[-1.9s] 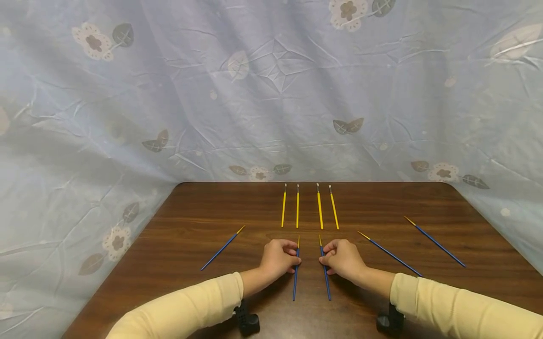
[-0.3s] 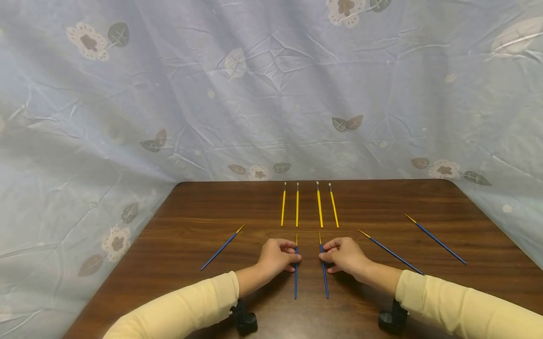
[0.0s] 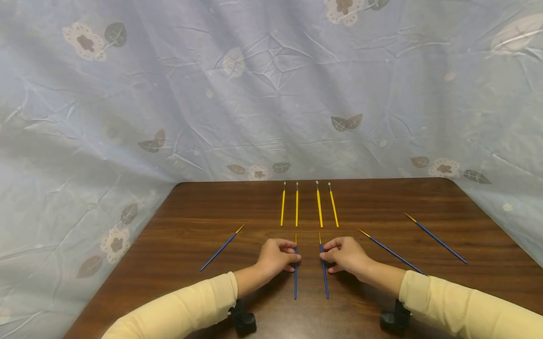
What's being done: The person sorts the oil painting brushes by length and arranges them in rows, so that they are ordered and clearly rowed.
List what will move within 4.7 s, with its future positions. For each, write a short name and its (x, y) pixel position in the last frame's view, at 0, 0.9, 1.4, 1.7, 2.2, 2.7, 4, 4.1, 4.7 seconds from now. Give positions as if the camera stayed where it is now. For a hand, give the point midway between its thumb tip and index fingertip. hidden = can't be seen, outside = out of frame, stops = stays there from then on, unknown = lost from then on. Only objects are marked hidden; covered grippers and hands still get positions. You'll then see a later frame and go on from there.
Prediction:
left hand: (297, 252) (280, 246) (246, 232) (230, 229) (223, 233) (224, 237) (228, 242) stops
right hand: (321, 252) (335, 245) (359, 234) (374, 230) (385, 236) (384, 240) (382, 248) stops

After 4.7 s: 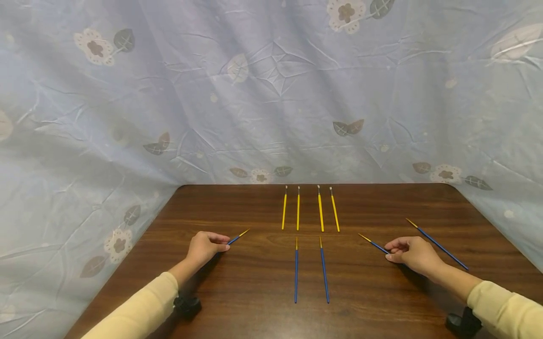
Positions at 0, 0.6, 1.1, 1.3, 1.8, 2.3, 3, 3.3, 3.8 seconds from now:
blue paintbrush: (224, 248) (225, 246) (226, 245) (227, 244) (231, 241) (242, 249) (263, 258) (270, 261) (275, 263)
blue paintbrush: (391, 255) (391, 255) (392, 255) (390, 252) (388, 250) (378, 250) (365, 258) (358, 260) (349, 265)
left hand: (229, 244) (229, 242) (229, 242) (230, 240) (233, 237) (245, 239) (265, 246) (271, 249) (276, 254)
right hand: (384, 253) (385, 253) (386, 252) (385, 250) (381, 247) (372, 246) (360, 252) (354, 255) (345, 258)

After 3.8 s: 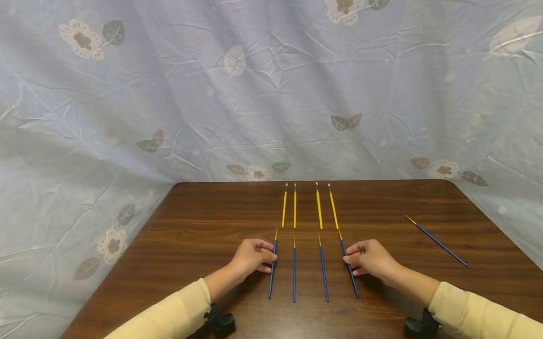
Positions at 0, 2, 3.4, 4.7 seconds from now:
right hand: (344, 256) (341, 261) (360, 242) (426, 226)

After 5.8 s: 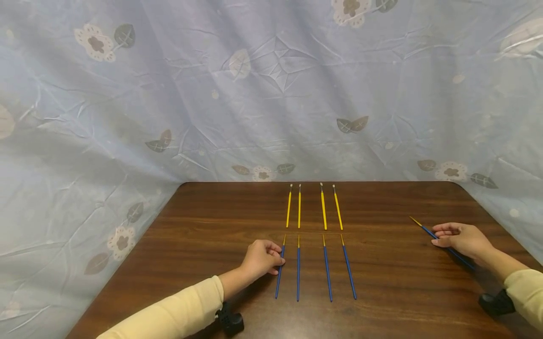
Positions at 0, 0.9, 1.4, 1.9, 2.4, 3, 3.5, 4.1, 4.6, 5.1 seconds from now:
blue paintbrush: (442, 242) (439, 240) (427, 235) (406, 239) (392, 256) (375, 267) (369, 273) stops
right hand: (430, 235) (430, 233) (417, 229) (397, 234) (384, 246) (369, 256) (365, 263) stops

